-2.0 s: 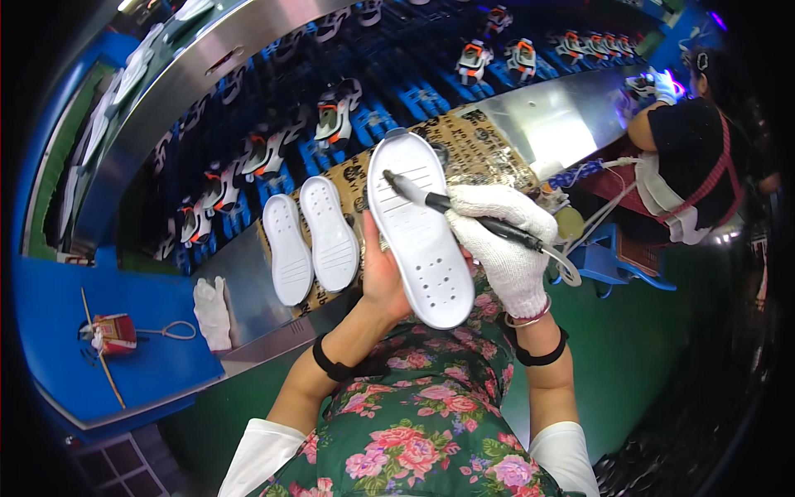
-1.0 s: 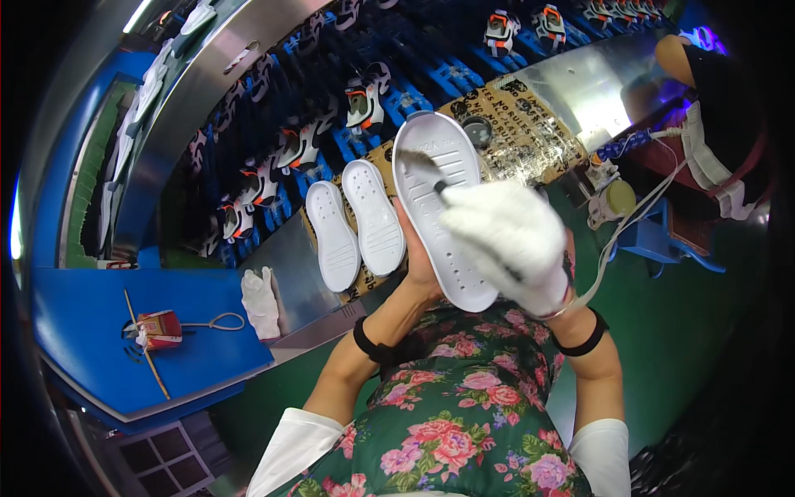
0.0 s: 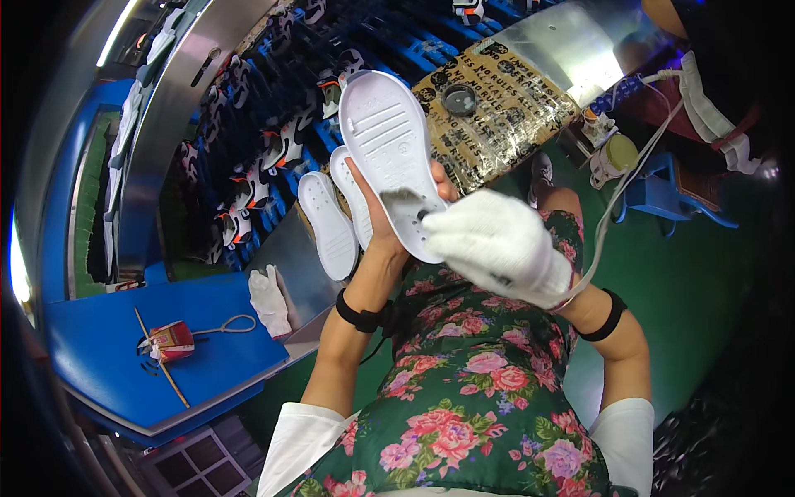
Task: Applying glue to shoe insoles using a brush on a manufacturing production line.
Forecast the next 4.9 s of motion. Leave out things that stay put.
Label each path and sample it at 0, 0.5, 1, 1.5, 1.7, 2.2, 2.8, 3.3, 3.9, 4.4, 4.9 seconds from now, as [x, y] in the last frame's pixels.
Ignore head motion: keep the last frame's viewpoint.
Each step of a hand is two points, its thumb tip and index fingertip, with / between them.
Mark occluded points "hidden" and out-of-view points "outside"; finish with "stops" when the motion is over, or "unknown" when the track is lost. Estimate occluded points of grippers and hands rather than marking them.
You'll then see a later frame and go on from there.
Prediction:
glue brush with black handle: [430, 219] [433, 264] [459, 227] [483, 173] [474, 173] [466, 134] [445, 144] [438, 192] [446, 232] [451, 200] [449, 234]
white shoe sole: [393, 165] [396, 158] [444, 152] [397, 176] [425, 201] [455, 175] [446, 183] [411, 153] [402, 143] [418, 128] [438, 114]
left hand: [340, 165]/[431, 172] [340, 147]/[423, 136] [396, 115]/[473, 134] [346, 178]/[385, 157] [388, 199]/[436, 188] [413, 180]/[484, 161] [414, 191]/[472, 172] [379, 161]/[446, 130] [363, 153]/[427, 120] [372, 133]/[441, 112] [381, 123]/[456, 109]
right hand: [450, 253]/[439, 242] [459, 278]/[451, 269] [475, 236]/[469, 226] [497, 170]/[493, 159] [490, 174]/[483, 161] [487, 154]/[487, 133] [475, 189]/[457, 168] [464, 213]/[454, 192] [470, 245]/[462, 234] [477, 225]/[468, 212] [487, 271]/[464, 258]

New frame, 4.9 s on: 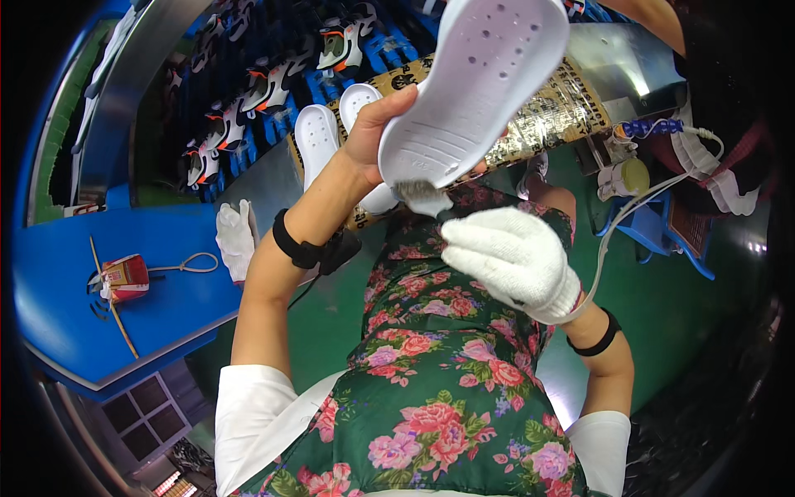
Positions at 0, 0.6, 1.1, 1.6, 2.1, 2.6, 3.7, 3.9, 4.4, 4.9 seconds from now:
glue brush with black handle: [448, 220] [462, 209] [523, 141] [513, 116] [531, 127] [529, 131] [543, 112] [543, 110] [553, 96] [565, 90]
white shoe sole: [472, 87] [467, 87] [433, 102] outside outside stops
white shoe sole: [318, 147] [318, 147] [318, 147] [318, 147] [318, 147] [329, 161] hidden hidden hidden hidden
left hand: [407, 78]/[487, 86] [413, 72]/[475, 77] [371, 92]/[439, 89] unknown
right hand: [479, 268]/[461, 252] [486, 227]/[486, 208] [543, 157]/[547, 134] [529, 126]/[530, 108] [546, 131]/[546, 118] [546, 135]/[546, 122] [559, 115]/[559, 105] [560, 114]/[558, 103] [565, 103]/[562, 93] [573, 97]/[571, 87]

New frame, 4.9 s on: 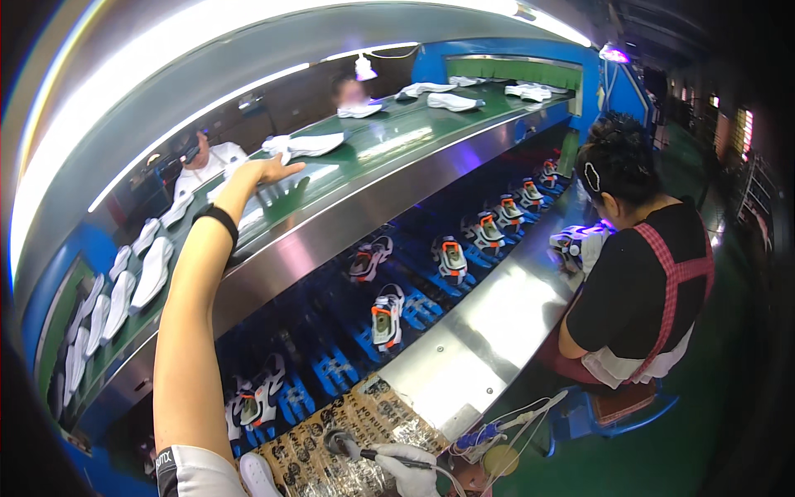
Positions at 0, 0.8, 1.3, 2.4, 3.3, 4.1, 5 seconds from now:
glue brush with black handle: [370, 455] [352, 464] [354, 465] outside outside outside outside
white shoe sole: [231, 186] [199, 259] [236, 444] outside outside outside [286, 486]
left hand: [304, 167]/[277, 152] [180, 315]/[170, 305] [181, 444]/[176, 422] outside outside/[322, 485] [259, 488]/[313, 485] [243, 464]/[298, 465]
right hand: [380, 457]/[377, 448] [352, 466]/[349, 457] [371, 468]/[366, 460] outside outside outside outside

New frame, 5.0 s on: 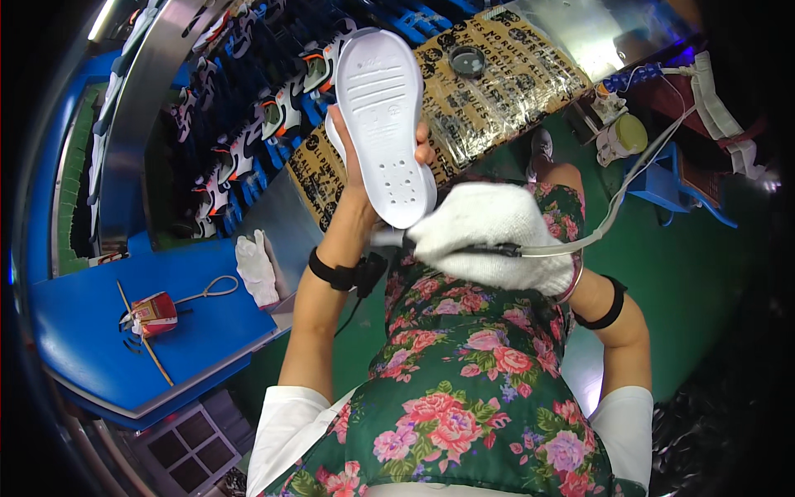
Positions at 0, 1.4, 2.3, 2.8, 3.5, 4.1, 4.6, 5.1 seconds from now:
glue brush with black handle: [416, 241] [466, 127] [429, 119] [433, 155] [449, 181] [437, 247] [437, 244] [443, 226]
white shoe sole: [384, 129] [435, 162] [442, 160] [408, 135] [394, 124] [414, 117] [424, 109] [421, 109]
left hand: [318, 112]/[404, 89] [392, 175]/[455, 153] [407, 162]/[469, 144] [369, 141]/[437, 104] [352, 130]/[428, 98] [356, 117]/[443, 100] [356, 134]/[451, 109] [373, 110]/[444, 99]
right hand: [443, 261]/[428, 251] [485, 148]/[480, 126] [460, 168]/[437, 146] [461, 194]/[449, 171] [472, 206]/[464, 188] [461, 262]/[456, 251] [469, 269]/[457, 256] [461, 232]/[457, 214]

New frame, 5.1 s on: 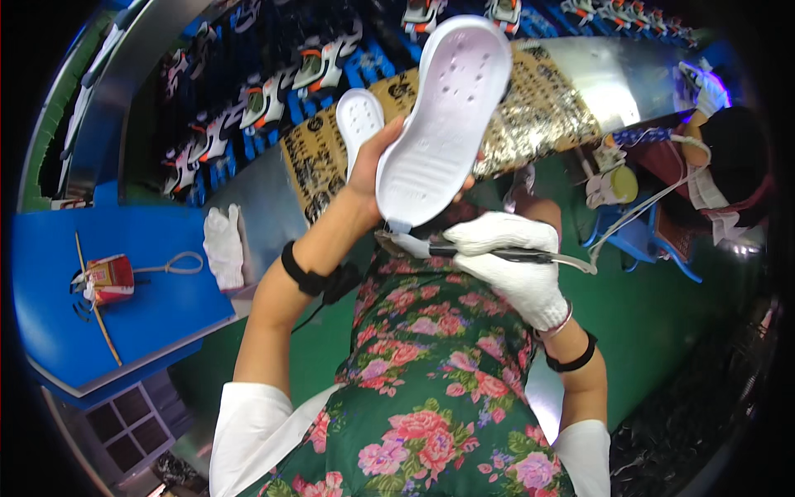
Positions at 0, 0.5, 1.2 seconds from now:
glue brush with black handle: [445, 250] [517, 145] [502, 172]
white shoe sole: [443, 124] [456, 179] [461, 166]
left hand: [394, 113]/[466, 120] [417, 157]/[482, 174] [414, 150]/[481, 160]
right hand: [462, 259]/[462, 241] [525, 170]/[525, 155] [517, 204]/[521, 191]

